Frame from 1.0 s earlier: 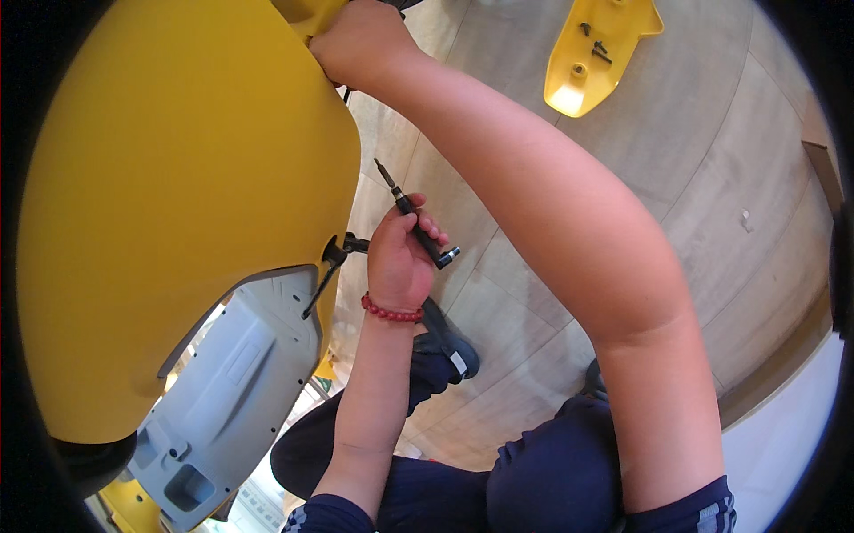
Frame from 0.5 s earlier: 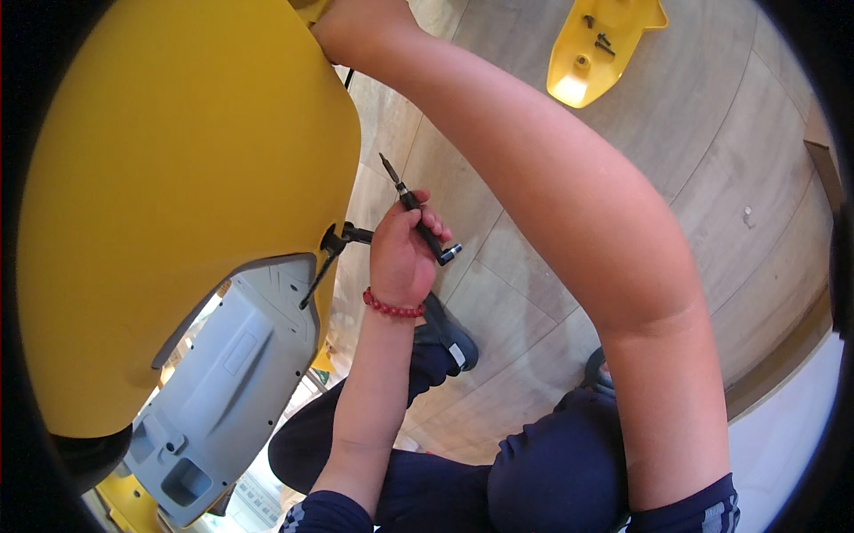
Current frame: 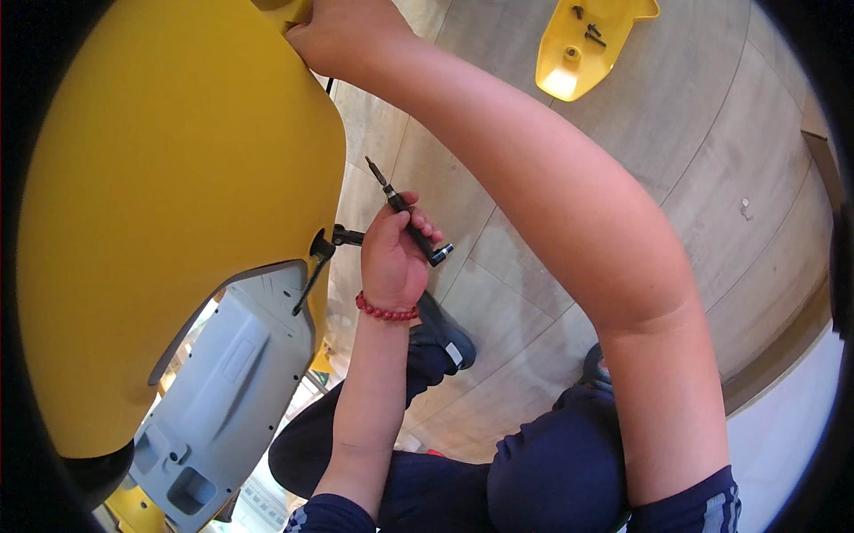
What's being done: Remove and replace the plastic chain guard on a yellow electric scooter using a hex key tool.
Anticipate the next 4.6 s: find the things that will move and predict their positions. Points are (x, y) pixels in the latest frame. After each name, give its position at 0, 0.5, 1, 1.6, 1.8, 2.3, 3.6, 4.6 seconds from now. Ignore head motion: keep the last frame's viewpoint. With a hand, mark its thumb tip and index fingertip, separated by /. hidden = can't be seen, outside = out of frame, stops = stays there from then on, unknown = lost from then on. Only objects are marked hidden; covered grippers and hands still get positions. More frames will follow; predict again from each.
black-handled screwdriver tool: (404, 216) (426, 206) (433, 173) (447, 188) (457, 192) (454, 194) (507, 153) (543, 224)
small black screw: hidden (526, 128) (545, 146) (526, 157) (529, 161) (526, 159) hidden (515, 160)
left hand: (400, 212)/(411, 197) (425, 203)/(434, 191) (446, 182)/(448, 170) (457, 201)/(456, 190) (461, 203)/(461, 193) (463, 205)/(461, 195) (517, 162)/(507, 156) (547, 233)/(540, 217)
right hand: (304, 25)/(315, 26) (537, 130)/(538, 126) (556, 150)/(556, 147) (539, 156)/(535, 152) (542, 160)/(537, 157) (537, 159)/(535, 155) (681, 295)/(685, 284) (667, 300)/(678, 283)

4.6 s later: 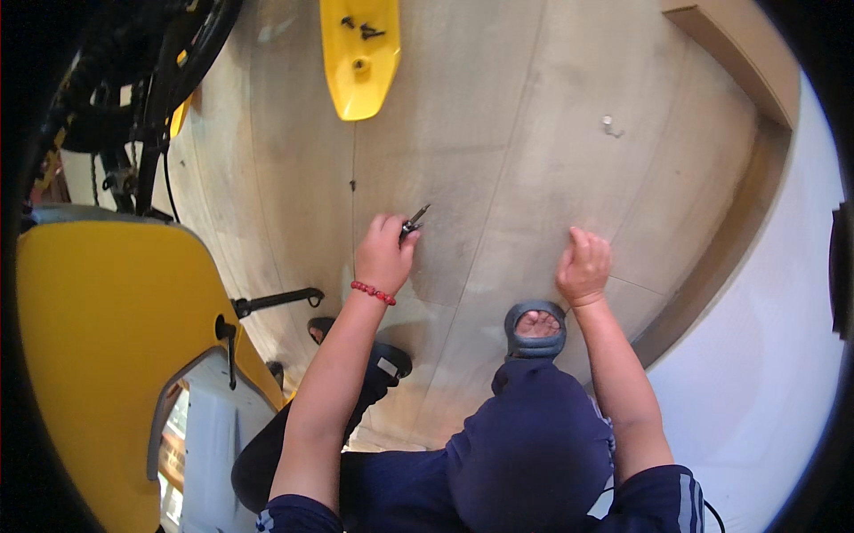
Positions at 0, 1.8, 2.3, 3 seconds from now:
black-handled screwdriver tool: (408, 228) (417, 398) (404, 499) hidden
left hand: (415, 234)/(404, 222) (428, 407)/(419, 396) (420, 510)/(414, 491) unknown
right hand: (571, 246)/(574, 227) (540, 340)/(531, 340) (557, 392)/(548, 380) (654, 459)/(640, 451)

